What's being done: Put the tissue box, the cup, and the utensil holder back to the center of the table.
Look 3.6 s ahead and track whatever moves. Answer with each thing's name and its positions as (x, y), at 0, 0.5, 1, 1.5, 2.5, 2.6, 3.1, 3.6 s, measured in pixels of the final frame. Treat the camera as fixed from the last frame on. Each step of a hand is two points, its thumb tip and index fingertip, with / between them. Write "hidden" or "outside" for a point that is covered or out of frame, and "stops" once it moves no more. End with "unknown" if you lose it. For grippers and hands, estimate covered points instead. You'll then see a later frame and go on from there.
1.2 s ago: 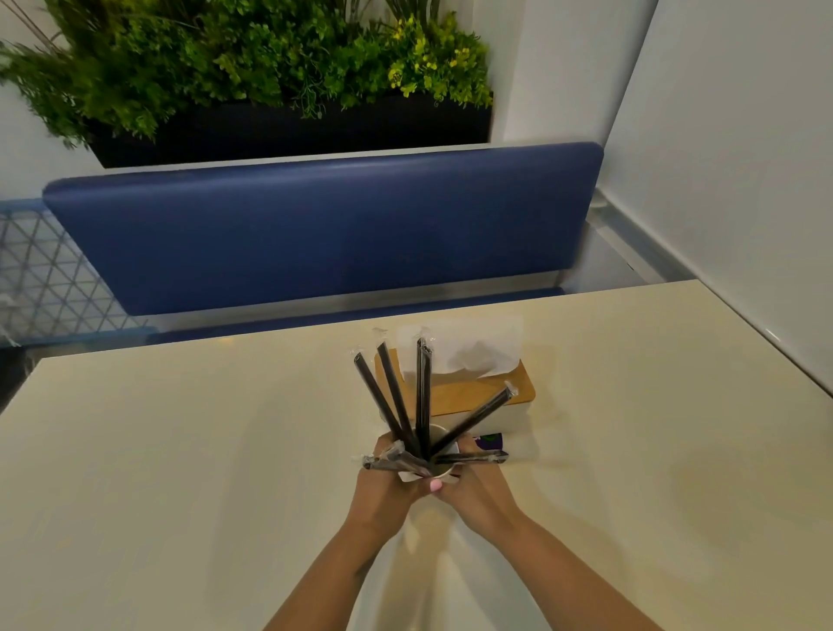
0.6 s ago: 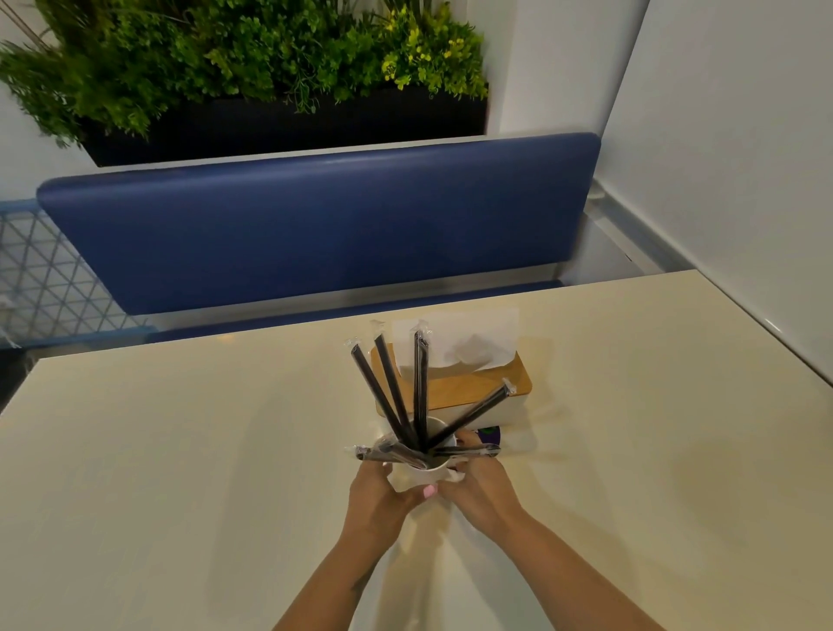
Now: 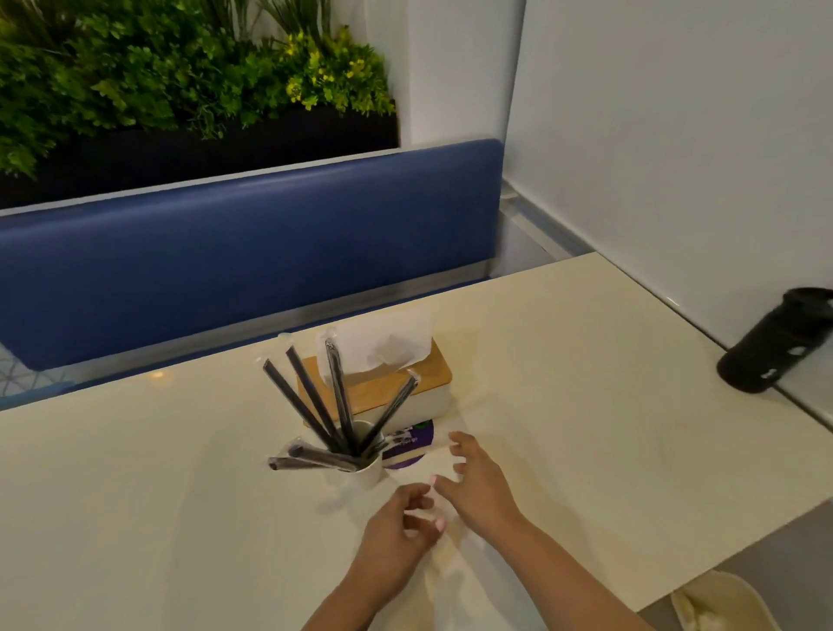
black bottle with loop lid: (774, 342) (774, 342) (774, 342) (777, 337) (662, 361) (628, 369) (477, 415) (428, 414)
left hand: (444, 512)/(431, 482) (577, 455)/(544, 402) (753, 366)/(715, 317) (821, 344)/(785, 300) (703, 375)/(686, 325) (666, 385)/(647, 334) (496, 443)/(465, 417) (444, 436)/(431, 428)
right hand: (431, 474)/(448, 430) (574, 436)/(601, 402) (749, 377)/(796, 359) (763, 346)/(790, 332) (639, 385)/(669, 349) (609, 397)/(634, 359) (454, 456)/(483, 405) (412, 455)/(432, 402)

